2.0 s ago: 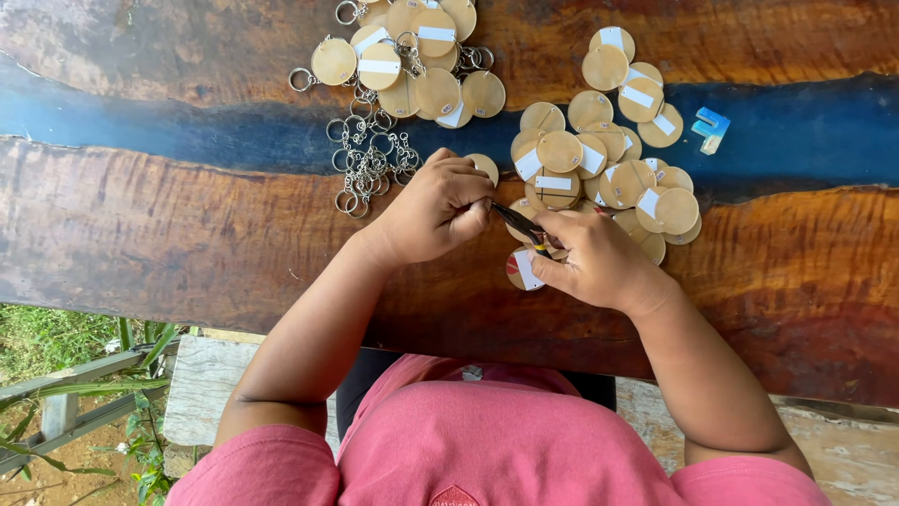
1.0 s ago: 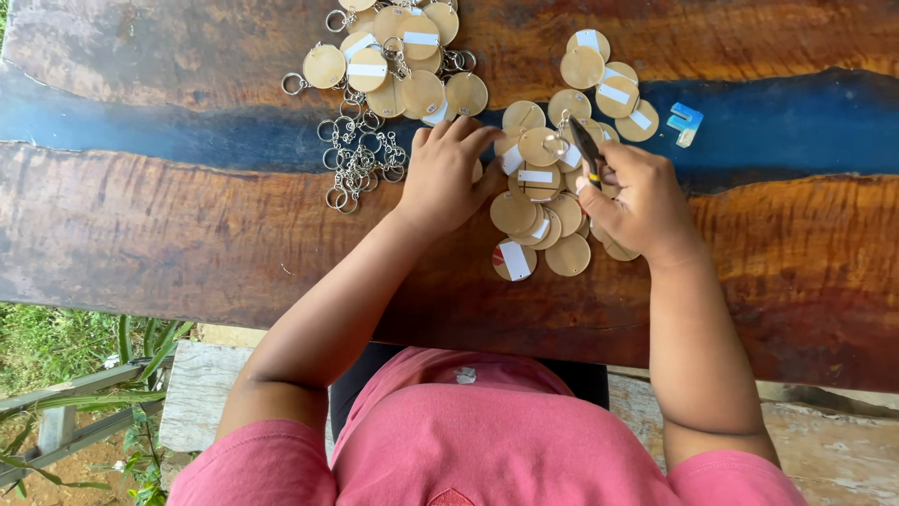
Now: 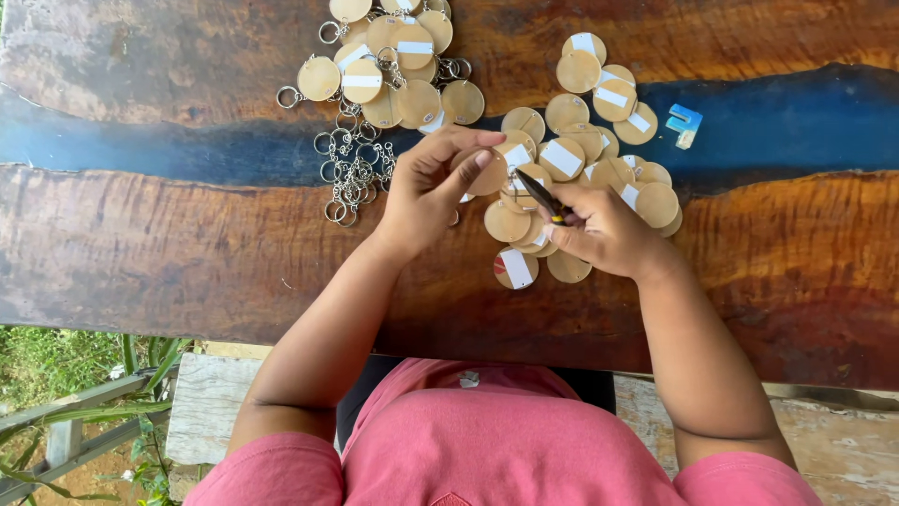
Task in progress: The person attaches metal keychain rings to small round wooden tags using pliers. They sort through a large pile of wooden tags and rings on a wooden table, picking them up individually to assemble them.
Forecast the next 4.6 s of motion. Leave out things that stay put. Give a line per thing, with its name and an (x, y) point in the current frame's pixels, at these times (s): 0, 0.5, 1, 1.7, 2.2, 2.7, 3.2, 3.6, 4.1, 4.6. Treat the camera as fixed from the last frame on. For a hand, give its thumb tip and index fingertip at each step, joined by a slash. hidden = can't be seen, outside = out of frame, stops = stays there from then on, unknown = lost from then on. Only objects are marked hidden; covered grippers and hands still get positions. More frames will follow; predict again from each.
black and yellow pliers: (548, 201) (540, 207) (541, 220) (541, 228) (542, 220) (543, 222) (539, 216) (538, 215) (532, 209) (529, 215)
round wooden tag: (482, 171) (476, 176) (477, 189) (473, 192) (473, 184) (471, 182) (468, 182) (467, 171) (455, 180) (450, 179)
metal key ring with chain: (517, 188) (501, 200) (494, 212) (496, 213) (507, 202) (502, 202) (498, 200) (500, 197) (495, 190) (508, 196)
left hand: (490, 154)/(497, 136) (490, 166)/(497, 151) (485, 169)/(506, 170) (492, 176)/(499, 166) (493, 176)/(497, 157) (492, 174)/(500, 160) (499, 186)/(493, 164) (486, 171)/(493, 151) (494, 179)/(493, 171) (485, 170)/(483, 168)
right hand: (542, 226)/(544, 225) (538, 232)/(544, 238) (542, 245)/(551, 251) (546, 258)/(551, 261) (546, 243)/(547, 249) (542, 245)/(547, 252) (540, 241)/(549, 251) (537, 241)/(546, 250) (531, 229)/(544, 239) (514, 238)/(527, 209)

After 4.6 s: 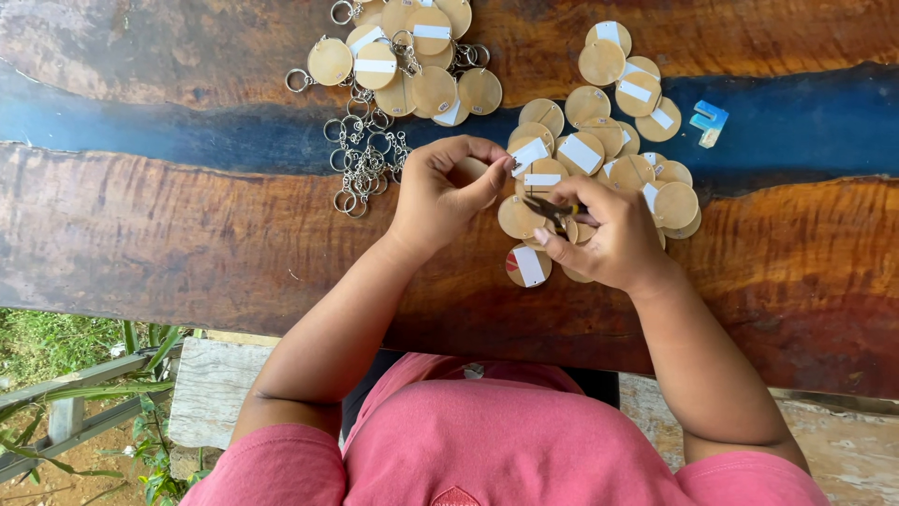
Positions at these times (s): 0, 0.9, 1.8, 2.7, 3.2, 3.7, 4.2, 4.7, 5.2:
black and yellow pliers: (552, 212) (595, 194) (586, 189) (584, 187) (550, 212) (549, 212) (546, 209) (556, 209) (548, 216)
round wooden tag: (473, 171) (520, 202) (525, 192) (518, 183) (503, 170) (508, 174) (511, 179) (499, 172) (508, 181)
metal key ring with chain: (531, 192) (551, 203) (554, 206) (546, 192) (535, 192) (536, 196) (537, 190) (528, 181) hidden
left hand: (510, 163)/(506, 161) (538, 184)/(546, 183) (550, 210)/(547, 175) (541, 186)/(540, 173) (527, 168)/(528, 158) (531, 172)/(532, 162) (536, 176)/(529, 160) (524, 171)/(521, 162) (528, 178)/(533, 166)
right hand: (536, 236)/(550, 206) (557, 201)/(563, 194) (550, 208)/(556, 201) (605, 188)/(572, 177) (556, 244)/(558, 192) (533, 242)/(552, 206) (534, 232)/(539, 209) (549, 238)/(553, 197) (539, 234)/(536, 205)

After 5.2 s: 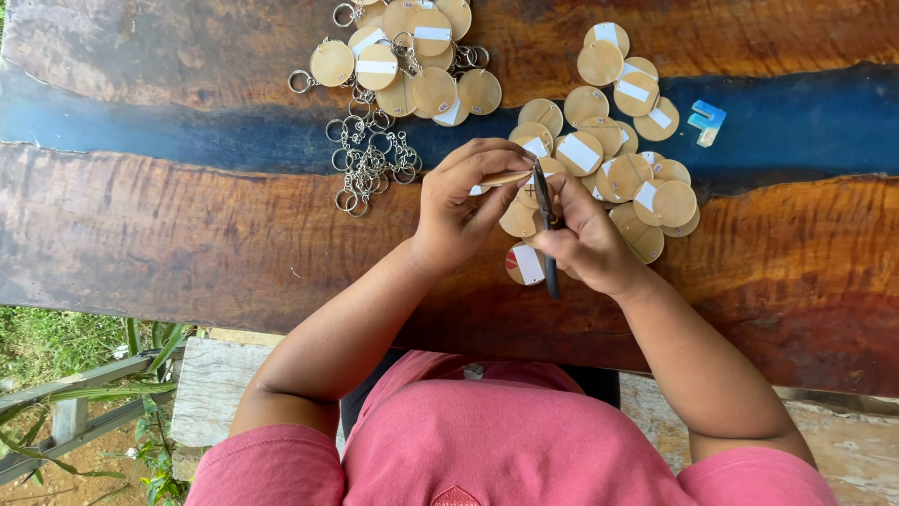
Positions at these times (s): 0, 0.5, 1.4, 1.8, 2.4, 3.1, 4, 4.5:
black and yellow pliers: (546, 214) (546, 213) (556, 220) (557, 219) (648, 130) (700, 121) (642, 136) (539, 234)
round wooden tag: (506, 179) (504, 182) (510, 189) (510, 188) (434, 95) (426, 53) stops
metal key ring with chain: hidden hidden (539, 211) (538, 209) (485, 155) (437, 106) stops
metal key ring with chain: hidden hidden hidden hidden (456, 210) (459, 217) (506, 167) (468, 154)
left hand: (526, 176)/(530, 164) (530, 179)/(528, 167) (532, 200)/(538, 189) (534, 200)/(539, 192) (427, 118)/(442, 96) (460, 239)/(460, 219) (490, 158)/(498, 165) (450, 145)/(459, 151)
right hand: (538, 231)/(535, 204) (543, 228)/(534, 213) (539, 243)/(564, 201) (540, 241)/(562, 208) (659, 132)/(653, 149) (723, 118)/(704, 117) (655, 127)/(632, 136) (527, 242)/(533, 233)

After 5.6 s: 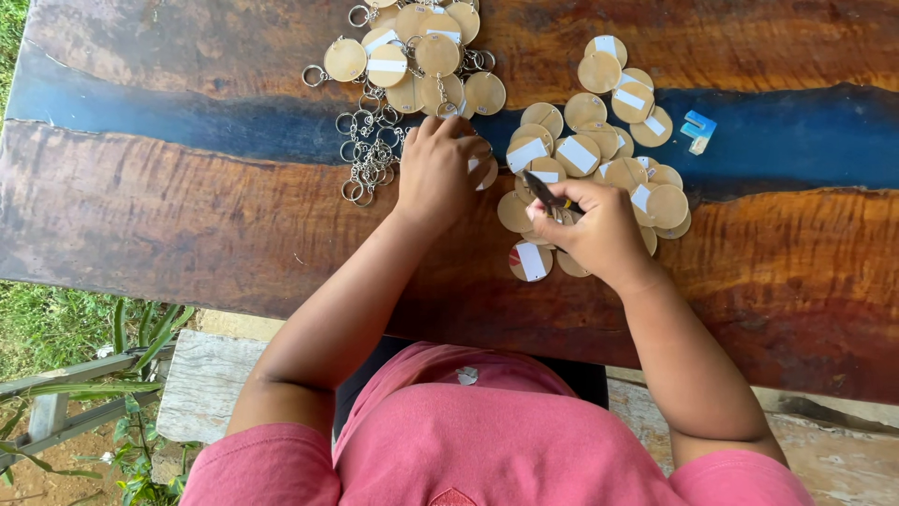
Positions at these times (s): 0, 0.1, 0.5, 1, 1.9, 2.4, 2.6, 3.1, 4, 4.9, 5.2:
black and yellow pliers: (551, 201) (560, 195) (573, 182) (577, 174) (568, 179) (557, 185) (561, 181) (578, 171) (685, 149) (603, 154) (588, 159)
metal key ring with chain: hidden hidden (497, 132) (516, 159) (505, 165) (523, 182) (526, 184) (524, 184) (636, 141) (565, 175) (551, 178)
round wooden tag: (600, 72) (600, 72) (600, 72) (600, 72) (600, 72) (600, 72) (600, 72) (600, 72) (600, 72) (541, 160) (525, 165)
left hand: (485, 168)/(482, 154) (482, 159)/(480, 151) (490, 129)/(494, 131) (498, 142)/(510, 151) (509, 163)/(515, 155) (528, 175)/(528, 165) (531, 177)/(529, 166) (532, 185)/(533, 177) (583, 95)/(558, 74) (560, 149)/(561, 136) (538, 156)/(541, 144)
right hand: (532, 213)/(536, 206) (536, 209)/(542, 204) (547, 197)/(553, 188) (546, 189)/(579, 171) (542, 196)/(581, 174) (535, 199)/(575, 181) (535, 197)/(578, 176) (554, 181)/(602, 171) (659, 136)/(710, 164) (574, 158)/(632, 155) (561, 170)/(612, 161)

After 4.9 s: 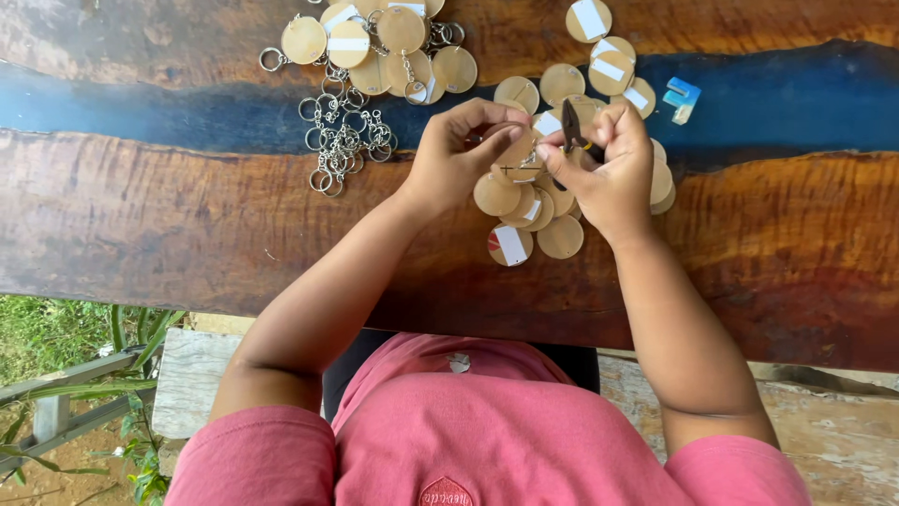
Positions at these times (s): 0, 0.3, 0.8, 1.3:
black and yellow pliers: (572, 135) (557, 140) (548, 147) (543, 153)
metal key ring with chain: (532, 159) (519, 163) (510, 171) (510, 178)
round wooden tag: (508, 143) (492, 150) (493, 157) (492, 163)
left hand: (527, 131)/(528, 117) (504, 139)/(507, 126) (514, 152)/(515, 142) (515, 158)/(516, 149)
right hand: (542, 140)/(601, 135) (529, 153)/(581, 142) (523, 159)/(572, 148) (522, 169)/(570, 154)

